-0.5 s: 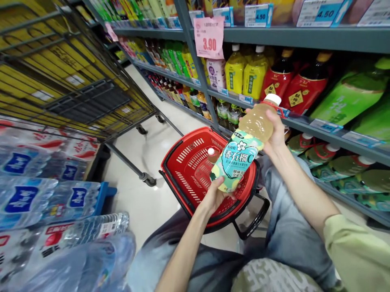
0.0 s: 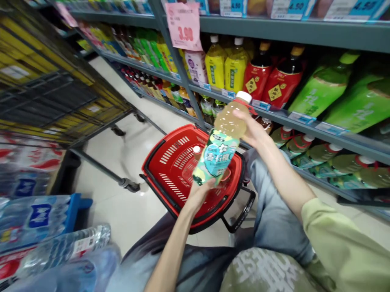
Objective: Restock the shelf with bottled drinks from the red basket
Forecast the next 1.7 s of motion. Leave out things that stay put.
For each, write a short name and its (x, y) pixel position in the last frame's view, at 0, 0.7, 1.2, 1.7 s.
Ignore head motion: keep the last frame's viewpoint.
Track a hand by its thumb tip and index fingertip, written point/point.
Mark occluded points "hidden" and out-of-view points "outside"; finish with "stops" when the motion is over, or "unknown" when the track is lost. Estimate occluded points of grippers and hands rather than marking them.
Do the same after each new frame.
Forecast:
pale tea bottle with teal label: (222, 142) (246, 131) (330, 154) (311, 225)
left hand: (215, 177)/(208, 160) (226, 165)/(209, 143) (224, 154)/(221, 147) (230, 155)/(227, 151)
right hand: (231, 111)/(225, 109) (274, 118)/(269, 87) (318, 159)/(336, 131) (302, 218)/(309, 211)

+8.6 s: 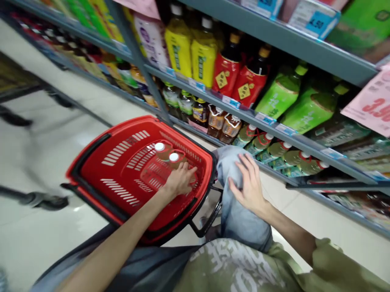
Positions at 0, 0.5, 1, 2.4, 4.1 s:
pale tea bottle with teal label: (188, 175) (193, 182) (189, 162) (203, 127) (169, 139)
left hand: (188, 186)/(194, 169) (185, 198)/(185, 178) (170, 190)/(159, 156) (167, 147)/(183, 147) (135, 158)/(140, 154)

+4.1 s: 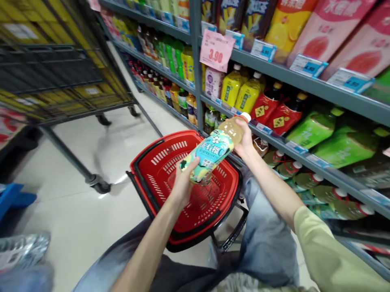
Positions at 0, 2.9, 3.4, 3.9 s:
pale tea bottle with teal label: (214, 149) hidden (184, 154) (224, 190)

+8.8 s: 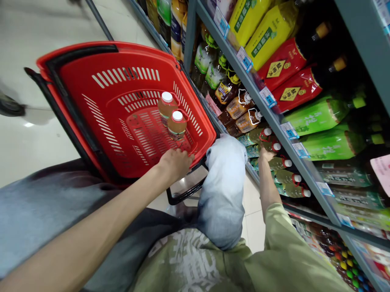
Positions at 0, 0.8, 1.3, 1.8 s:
pale tea bottle with teal label: (261, 149) (266, 149) (271, 149) (271, 149)
left hand: (191, 168)/(191, 158) (186, 158)/(187, 149) (178, 130)/(184, 115) (183, 124)/(175, 114)

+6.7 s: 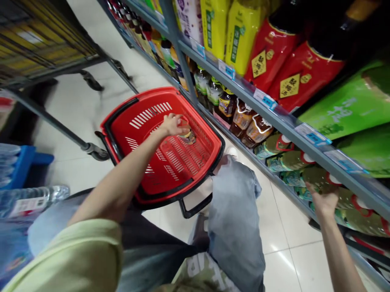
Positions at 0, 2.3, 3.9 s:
pale tea bottle with teal label: (185, 131) outside (335, 204)
left hand: (192, 130)/(182, 117) (347, 217)/(365, 214) unknown
right hand: (309, 179)/(322, 175) outside (320, 199)/(345, 199)

